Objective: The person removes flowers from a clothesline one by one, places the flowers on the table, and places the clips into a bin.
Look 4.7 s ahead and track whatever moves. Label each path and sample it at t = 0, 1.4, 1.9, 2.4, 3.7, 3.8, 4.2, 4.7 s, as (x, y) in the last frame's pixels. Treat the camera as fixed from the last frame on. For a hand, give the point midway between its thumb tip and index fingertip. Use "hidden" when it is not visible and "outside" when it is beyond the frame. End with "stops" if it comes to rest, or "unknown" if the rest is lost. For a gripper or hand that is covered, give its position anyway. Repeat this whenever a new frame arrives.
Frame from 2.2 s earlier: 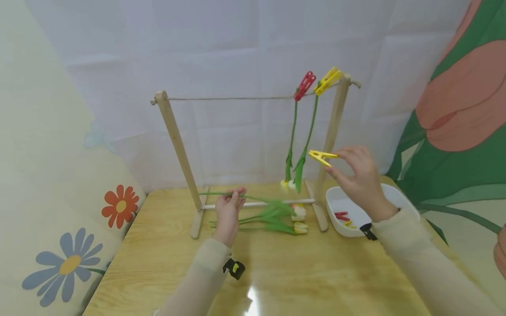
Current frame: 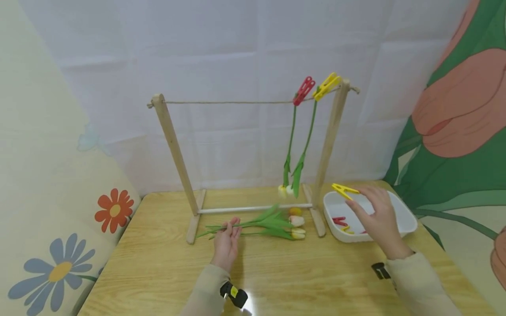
yellow clothespin: (344, 190) (358, 204) (356, 209) (359, 213) (362, 219) (361, 220) (358, 224) (358, 224)
right hand: (355, 198) (368, 209) (366, 213) (367, 216) (370, 223) (371, 223) (371, 218) (375, 216)

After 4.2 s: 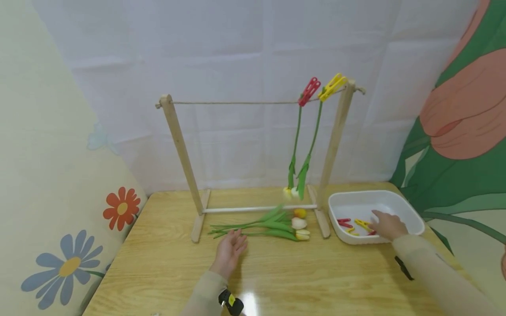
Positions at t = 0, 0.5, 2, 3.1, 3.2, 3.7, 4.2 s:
left hand: (236, 234) (236, 231) (248, 204) (267, 178) (269, 175) (276, 161) (284, 147)
right hand: (377, 220) (381, 218) (377, 207) (366, 208) (366, 208) (365, 208) (359, 208)

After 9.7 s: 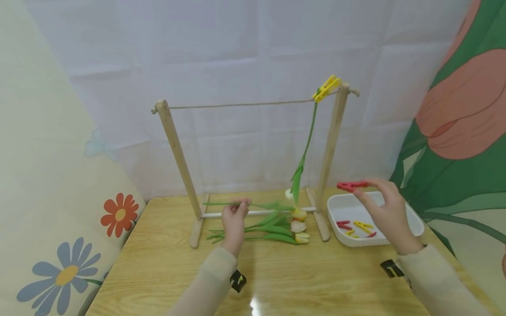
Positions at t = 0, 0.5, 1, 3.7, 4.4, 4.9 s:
yellow tulip: (259, 205) (259, 212) (261, 221) (266, 222) stops
red clothespin: (352, 185) (355, 194) (363, 201) (392, 234) hidden hidden
left hand: (245, 204) (241, 212) (242, 218) (245, 233) (250, 223) (254, 213)
right hand: (363, 188) (365, 196) (373, 201) unknown

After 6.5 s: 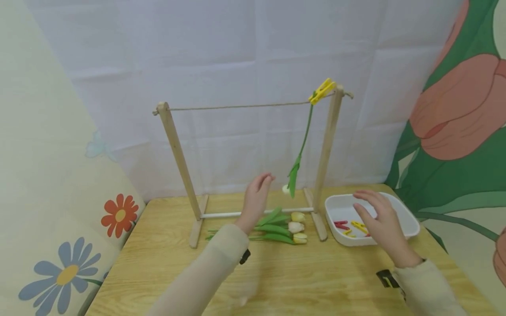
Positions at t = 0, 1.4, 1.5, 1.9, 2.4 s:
left hand: (273, 175) (299, 149) (302, 147) (312, 138) (314, 132)
right hand: (359, 201) (350, 193) (349, 193) (350, 190) (348, 173)

